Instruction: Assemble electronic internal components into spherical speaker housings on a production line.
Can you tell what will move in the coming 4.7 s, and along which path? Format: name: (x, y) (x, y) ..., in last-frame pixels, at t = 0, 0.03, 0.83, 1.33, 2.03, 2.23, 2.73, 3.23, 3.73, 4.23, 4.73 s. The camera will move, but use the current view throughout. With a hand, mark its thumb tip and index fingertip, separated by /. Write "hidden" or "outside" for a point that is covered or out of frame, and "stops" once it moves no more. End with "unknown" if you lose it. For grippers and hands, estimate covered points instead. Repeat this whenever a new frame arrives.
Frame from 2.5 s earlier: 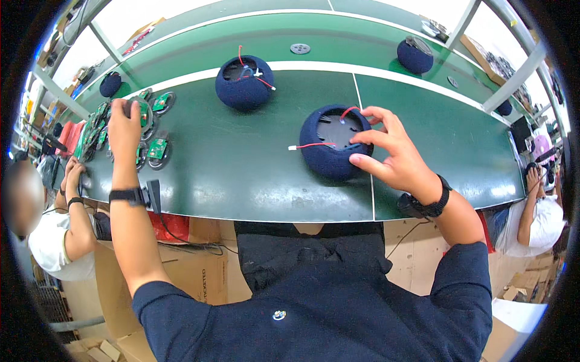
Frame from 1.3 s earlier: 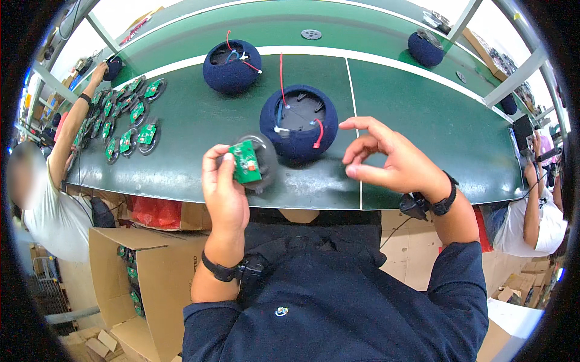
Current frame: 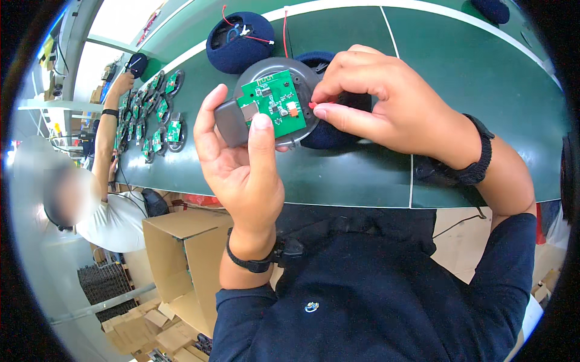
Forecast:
round cover with green circuit board: (274, 103) (274, 103) (286, 98) (287, 89) (295, 87) (319, 113) (282, 111) (279, 100) (281, 97) (275, 93) (283, 93)
left hand: (264, 118)/(222, 87) (264, 118)/(222, 87) (285, 118)/(220, 79) (280, 99)/(234, 62) (285, 97)/(243, 61) (321, 146)/(277, 121) (267, 127)/(230, 105) (267, 120)/(227, 87) (270, 112)/(225, 78) (262, 108)/(226, 77) (268, 107)/(233, 73)
right hand: (328, 117)/(330, 102) (329, 118)/(329, 103) (335, 117)/(336, 107) (331, 103)/(332, 99) (334, 63)/(339, 79) (334, 42)/(319, 43) (303, 38)/(290, 48) (320, 106)/(320, 94) (317, 103)/(320, 94) (302, 102)/(313, 96) (310, 99)/(318, 98)

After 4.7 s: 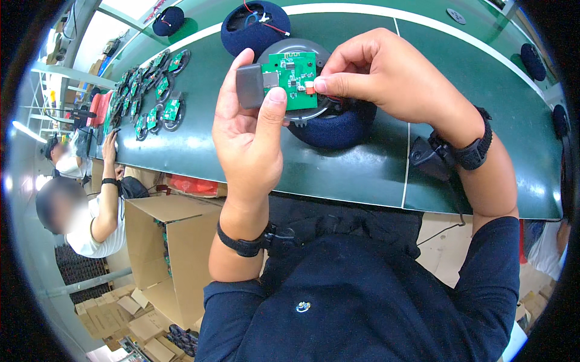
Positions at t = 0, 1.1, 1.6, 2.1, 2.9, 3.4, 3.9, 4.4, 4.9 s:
navy spherical speaker housing: (337, 116) (337, 116) (337, 116) (322, 102) (317, 77) outside outside stops
round cover with green circuit board: (294, 81) (294, 76) (322, 75) (322, 81) (313, 48) outside outside stops
navy spherical speaker housing: (169, 22) (169, 22) (169, 22) (169, 22) (169, 22) (169, 22) (169, 22) outside (206, 29)
left hand: (280, 91)/(248, 54) (269, 84)/(258, 58) (303, 111)/(301, 65) (306, 69)/(295, 59) outside outside outside (209, 16)/(202, 4) (199, 52)/(197, 33)
right hand: (321, 90)/(327, 92) (318, 42)/(295, 45) (339, 101)/(317, 54) (321, 121)/(303, 51) (316, 106)/(322, 47) outside (435, 10)/(469, 12) (477, 21)/(472, 22) (482, 14)/(476, 13)

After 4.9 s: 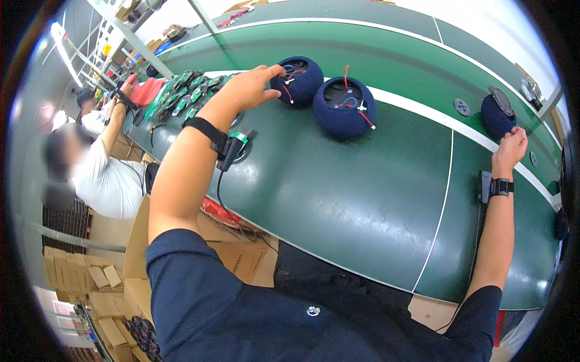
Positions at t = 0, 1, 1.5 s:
navy spherical speaker housing: (344, 108) (387, 148) (405, 195)
round cover with green circuit board: (239, 147) (248, 146) (242, 169)
left hand: (277, 95)/(280, 75) (258, 143)/(247, 127) (244, 145)/(237, 140)
right hand: (520, 130)/(516, 128) (387, 167)/(396, 147) (453, 199)/(452, 182)

